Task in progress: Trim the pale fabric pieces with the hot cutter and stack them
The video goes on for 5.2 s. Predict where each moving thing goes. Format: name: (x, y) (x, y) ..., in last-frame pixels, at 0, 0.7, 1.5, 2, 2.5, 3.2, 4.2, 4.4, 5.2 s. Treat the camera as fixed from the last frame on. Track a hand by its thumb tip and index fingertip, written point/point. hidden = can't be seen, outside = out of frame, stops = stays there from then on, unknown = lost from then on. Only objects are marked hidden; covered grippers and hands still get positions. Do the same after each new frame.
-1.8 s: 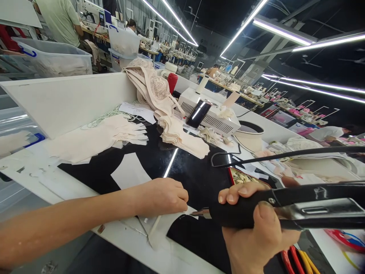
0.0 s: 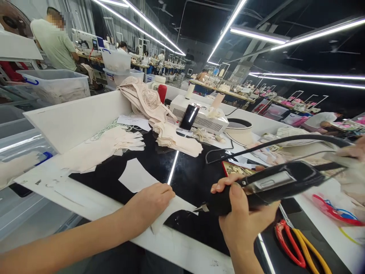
black handheld hot cutter: (263, 189) (252, 184) (267, 194) (272, 190) (253, 178) (243, 169) (236, 166) (235, 162) (242, 164)
right hand: (230, 178)/(256, 174) (222, 176)/(239, 178) (221, 185)/(245, 186) (234, 179)/(256, 179) (220, 172)/(244, 159) (214, 165)/(234, 154) (207, 163)/(228, 151) (206, 160)/(228, 149) (211, 161)/(232, 150)

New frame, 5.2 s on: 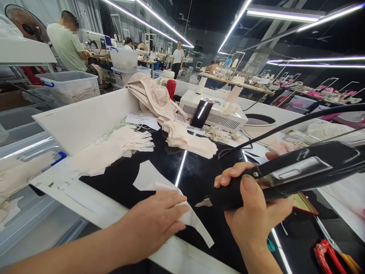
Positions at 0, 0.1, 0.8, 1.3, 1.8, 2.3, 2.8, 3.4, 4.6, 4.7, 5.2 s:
black handheld hot cutter: (282, 176) (288, 180) (333, 206) (334, 205) (327, 208) (320, 211) (315, 213) (301, 186) (285, 176) (287, 178) (292, 185)
pale fabric piece: (167, 196) (169, 198) (182, 211) (182, 203) (180, 201) (179, 200) (180, 201) (183, 204) (182, 207) (181, 209) (169, 221)
left hand: (184, 223)/(190, 212) (172, 207)/(182, 209) (176, 217)/(174, 215) (202, 226)/(205, 235) (201, 221)/(202, 220) (197, 226)/(199, 215) (196, 235)/(200, 217) (198, 239)/(202, 217) (197, 238)/(205, 215) (197, 240)/(203, 214) (188, 204)/(188, 201)
right hand: (237, 170)/(265, 156) (243, 174)/(270, 159) (275, 195)/(303, 178) (274, 192)/(305, 181) (269, 194)/(296, 180) (271, 197)/(301, 177) (273, 200)/(307, 183) (259, 178)/(284, 165) (240, 171)/(267, 157) (241, 173)/(268, 159) (241, 179)/(268, 165)

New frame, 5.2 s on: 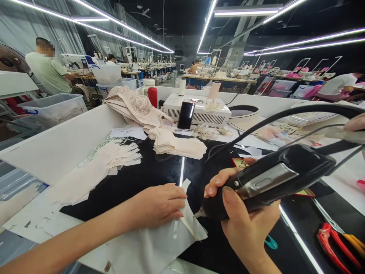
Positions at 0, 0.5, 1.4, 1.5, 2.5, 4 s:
black handheld hot cutter: (266, 181) (269, 183) (272, 182) (271, 182) (254, 173) (237, 158)
left hand: (183, 214)/(184, 210) (180, 210)/(182, 207) (178, 231)/(189, 215) (178, 231)/(189, 215) (184, 233)/(192, 218) (185, 235)/(194, 217)
right hand: (219, 182)/(244, 162) (221, 184)/(246, 164) (221, 184)/(240, 182) (220, 183)/(240, 177) (215, 172)/(239, 155) (204, 158)/(226, 144)

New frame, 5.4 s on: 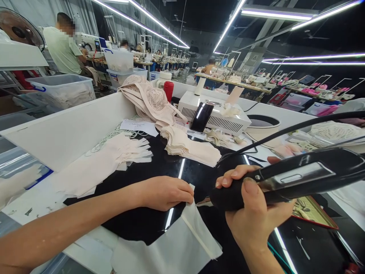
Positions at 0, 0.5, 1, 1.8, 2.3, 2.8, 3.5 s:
black handheld hot cutter: (286, 180) (278, 173) (281, 187) (282, 175) stops
pale fabric piece: (176, 246) (175, 246) (168, 241) (157, 239) (164, 226) (149, 202) (189, 122)
left hand: (181, 198)/(190, 210) (181, 198)/(190, 209) (189, 205)/(193, 200) (192, 219)/(190, 221) (180, 214)/(186, 202) (150, 179)/(143, 177) (174, 116)/(175, 120)
right hand: (239, 172)/(268, 159) (235, 167)/(263, 157) (259, 188)/(286, 188) (298, 234)/(327, 212) (173, 223)/(171, 202) (159, 201)/(155, 201) (205, 132)/(203, 133)

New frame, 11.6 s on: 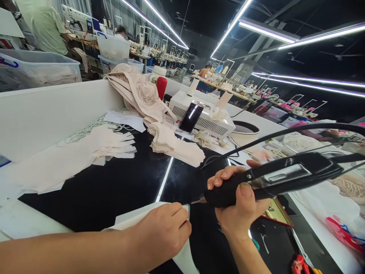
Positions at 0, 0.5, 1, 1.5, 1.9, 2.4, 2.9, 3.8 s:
black handheld hot cutter: (269, 180) (274, 181) (279, 185) (274, 184) (273, 184) (274, 185) stops
left hand: (180, 222)/(179, 233) (177, 223)/(177, 232) (173, 221)/(175, 234) (173, 219)/(176, 233) (171, 222)/(174, 234) (177, 227)/(180, 229) (178, 229)/(181, 230) (179, 229)/(183, 229)
right hand: (239, 179)/(247, 165) (247, 181)/(250, 165) (249, 186)/(251, 169) (251, 187)/(250, 170) (247, 187)/(247, 170) (245, 188)/(246, 169) (247, 186)/(250, 169) (241, 190)/(246, 170)

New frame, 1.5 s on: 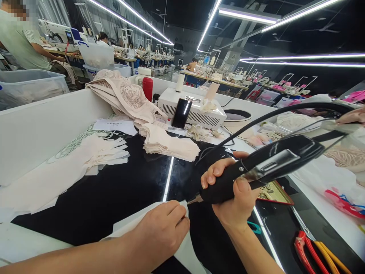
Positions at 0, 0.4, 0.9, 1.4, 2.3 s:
left hand: (175, 218)/(179, 231) (173, 221)/(177, 232) (179, 224)/(183, 226) (180, 226)/(184, 227) (181, 226)/(185, 226)
right hand: (236, 175)/(236, 157) (232, 175)/(234, 158) (230, 177)/(232, 158) (232, 174)/(236, 157) (226, 179)/(232, 159)

